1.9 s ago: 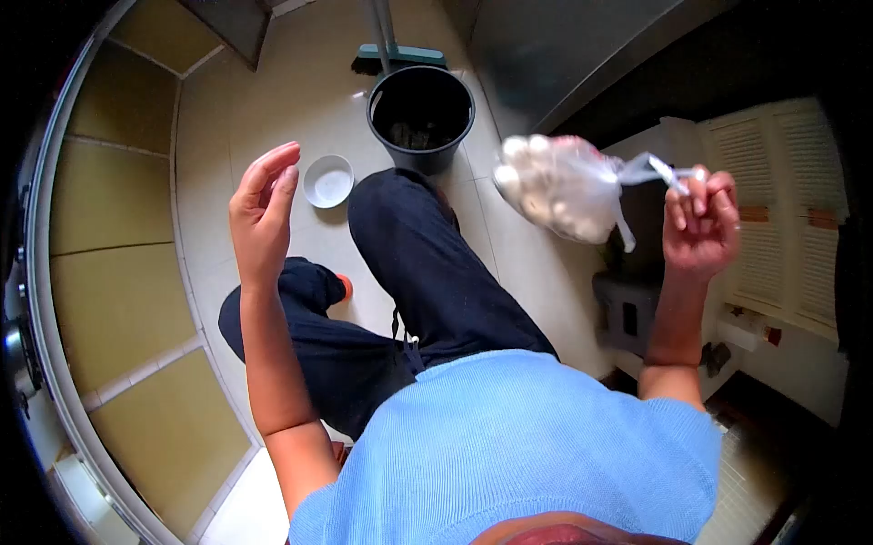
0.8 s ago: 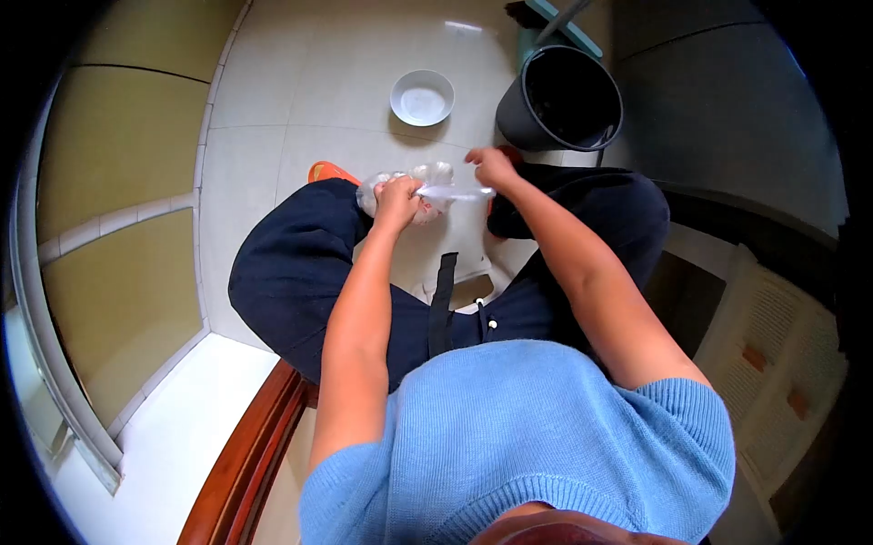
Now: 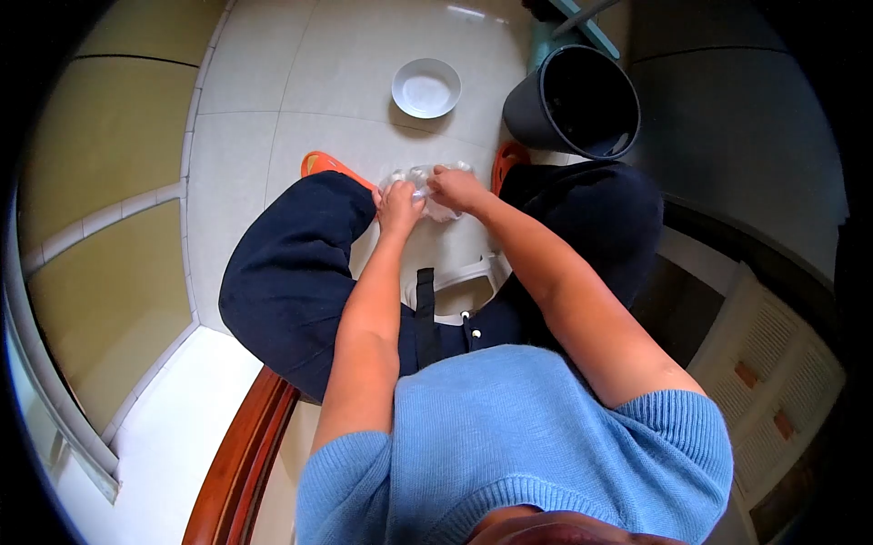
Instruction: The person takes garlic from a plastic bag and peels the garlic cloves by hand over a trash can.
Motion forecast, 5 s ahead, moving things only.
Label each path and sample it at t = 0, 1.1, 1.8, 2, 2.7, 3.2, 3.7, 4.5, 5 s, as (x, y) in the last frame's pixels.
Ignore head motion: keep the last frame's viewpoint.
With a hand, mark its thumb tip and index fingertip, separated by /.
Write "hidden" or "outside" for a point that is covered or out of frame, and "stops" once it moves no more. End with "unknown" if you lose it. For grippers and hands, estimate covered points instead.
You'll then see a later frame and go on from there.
black round trash can: (578, 104) (578, 104) (578, 104) (578, 104) (563, 99) (511, 126) (559, 139) stops
white garlic bulb: hidden hidden hidden hidden (431, 166) (494, 112) (511, 126) (511, 118) (522, 138)
left hand: (420, 201)/(414, 193) (404, 162)/(398, 168) (432, 195)/(432, 185) (419, 208)/(419, 198) (438, 185)/(427, 159) (494, 99)/(499, 90) (517, 131)/(508, 111) (517, 122)/(508, 100) (525, 118)/(524, 107)
right hand: (437, 194)/(440, 190) (469, 180)/(468, 176) (470, 184)/(470, 182) (474, 187)/(474, 185) (528, 130)/(527, 128) (478, 187)/(482, 179) (531, 147)/(528, 126) (541, 113)/(532, 110) (534, 129)/(532, 122)

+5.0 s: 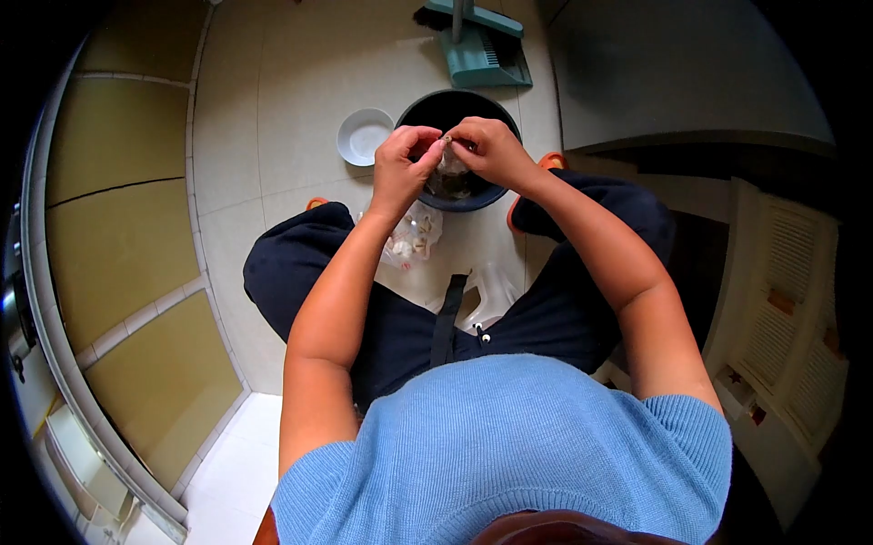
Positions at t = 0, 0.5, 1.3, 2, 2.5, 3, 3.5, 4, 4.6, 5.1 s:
white garlic bulb: (447, 158) (447, 170) (453, 147) (474, 110) (460, 153) (466, 125) (448, 149) (447, 145) (444, 148) (416, 133)
left hand: (441, 141)/(438, 132) (447, 143)/(445, 142) (418, 125)/(422, 127) (396, 139)/(396, 143) (457, 141)/(456, 127) (415, 121)/(414, 128) (460, 149)/(460, 132) (465, 149)/(458, 124) (452, 155)/(449, 126) (423, 138)/(412, 116)
right hand: (454, 147)/(453, 140) (453, 148)/(458, 144) (465, 121)/(464, 122) (501, 81)/(494, 82) (458, 129)/(460, 132) (487, 89)/(479, 93) (459, 122)/(451, 126) (464, 129)/(458, 129) (466, 130)/(458, 130) (479, 133)/(477, 137)

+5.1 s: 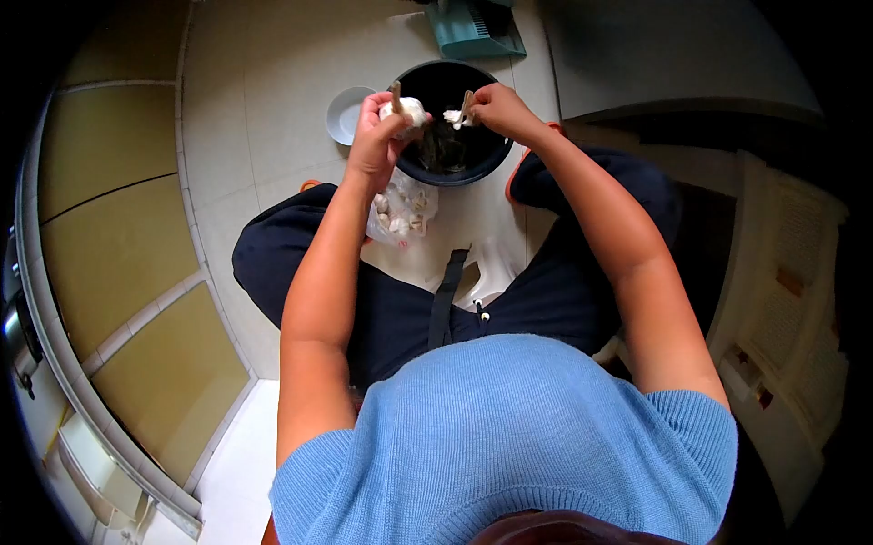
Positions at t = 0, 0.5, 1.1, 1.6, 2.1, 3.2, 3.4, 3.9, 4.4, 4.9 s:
white garlic bulb: (402, 113) (419, 115) (434, 122) (444, 123) (444, 124) (444, 112) (446, 116) (442, 120) (445, 112) (450, 127)
left hand: (410, 117)/(397, 96) (423, 109)/(415, 97) (455, 134)/(442, 103) (460, 139)/(448, 100) (468, 139)/(449, 108) (437, 111)/(452, 118) (441, 112)/(457, 123) (437, 118)/(450, 117) (437, 100)/(445, 120) (448, 125)/(448, 149)
right hand: (471, 110)/(469, 114) (443, 103)/(442, 94) (437, 103)/(434, 107) (450, 92)/(449, 105) (468, 65)/(459, 78) (438, 102)/(445, 101) (440, 96)/(448, 101) (437, 105)/(447, 110) (433, 87)/(447, 102) (443, 109)/(446, 117)

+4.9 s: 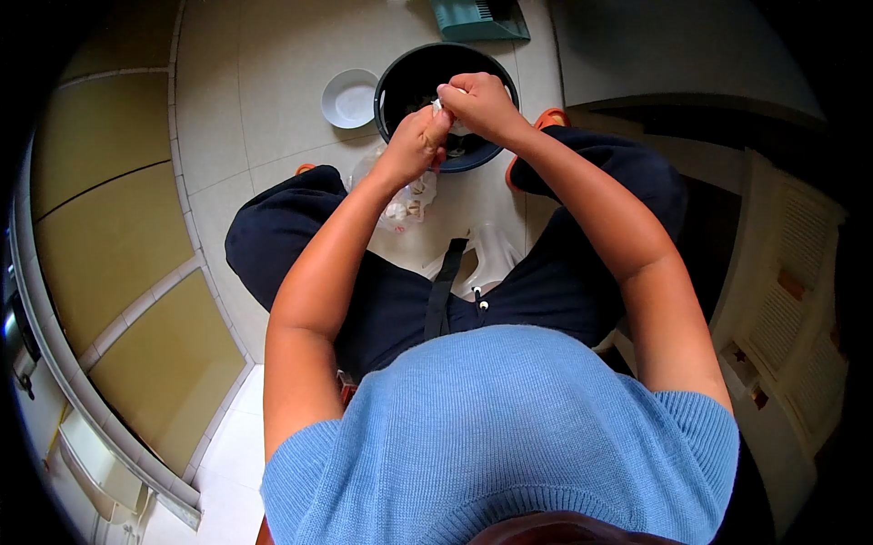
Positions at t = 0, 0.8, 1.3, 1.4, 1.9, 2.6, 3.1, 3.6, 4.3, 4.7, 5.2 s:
white garlic bulb: (453, 112) (436, 92) (423, 102) (418, 100) (433, 123) (433, 119) (433, 113) (414, 110) (427, 128) stops
single garlic clove: hidden hidden (406, 76) (407, 77) (432, 92) (429, 86) (429, 83) (404, 84) (430, 92) (424, 89) (423, 89)
left hand: (451, 109)/(450, 134) (415, 70)/(433, 77) (402, 77)/(422, 75) (411, 78)/(422, 82) (444, 98)/(446, 90) (440, 91)/(444, 76) (432, 82)/(436, 78) (410, 82)/(404, 81) (443, 93)/(441, 94) (434, 90)/(432, 91) (433, 89)/(433, 89)
right hand: (446, 93)/(448, 101) (444, 64)/(431, 75) (433, 87)/(427, 80) (427, 91)/(424, 88) (430, 87)/(446, 94) (439, 68)/(433, 83) (444, 64)/(437, 79) (453, 62)/(445, 72) (442, 77)/(441, 89) (441, 87)/(439, 93) (452, 75)/(456, 77)

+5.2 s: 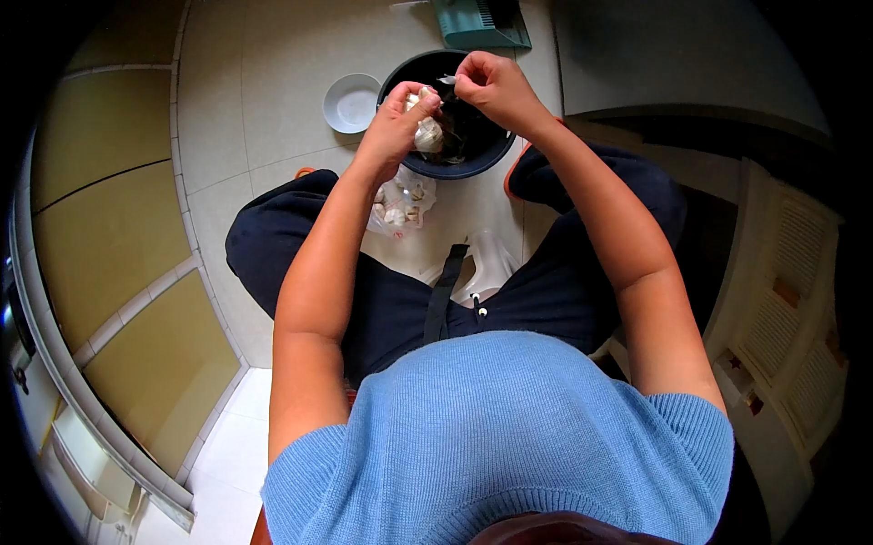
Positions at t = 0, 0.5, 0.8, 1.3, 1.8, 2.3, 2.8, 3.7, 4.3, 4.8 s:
left hand: (437, 95)/(437, 95) (425, 90)/(432, 88) (431, 90)/(435, 90) (439, 95)/(444, 94) (445, 103)/(446, 100) (448, 110)/(444, 106) (429, 98)/(432, 90) (439, 99)/(435, 92) (436, 102)/(431, 97) (433, 95)/(435, 89)
right hand: (457, 81)/(461, 84) (448, 98)/(445, 91) (447, 103)/(449, 98) (453, 99)/(461, 94) (464, 87)/(473, 82) (469, 85)/(480, 82) (468, 88)/(478, 86) (450, 98)/(455, 101) (468, 85)/(475, 83) (440, 99)/(440, 100)

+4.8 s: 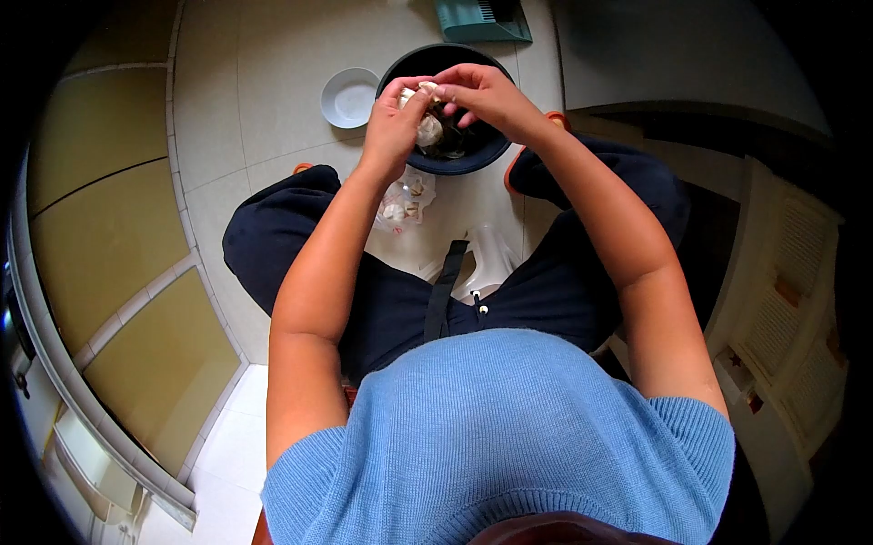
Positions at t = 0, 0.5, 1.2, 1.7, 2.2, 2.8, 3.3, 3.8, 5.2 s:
white garlic bulb: (427, 129) (426, 127) (425, 133) (425, 135) (416, 129) (424, 126) (415, 114) (409, 112) hidden
single garlic clove: (428, 89) (432, 89) (442, 97) (442, 96) (451, 82) (444, 88) (439, 94) (450, 84) (445, 98)
left hand: (432, 88)/(434, 82) (433, 88)/(429, 85) (429, 92)/(429, 97) (433, 92)/(433, 97) (414, 88)/(415, 93) (451, 101)/(441, 98) (435, 98)/(426, 98) stops
right hand: (439, 91)/(439, 93) (440, 88)/(436, 83) (441, 96)/(433, 93) (438, 100)/(429, 91) (455, 76)/(445, 72) (452, 81)/(450, 82) (447, 88)/(444, 88) (455, 77)/(445, 73) (447, 93)/(442, 86)

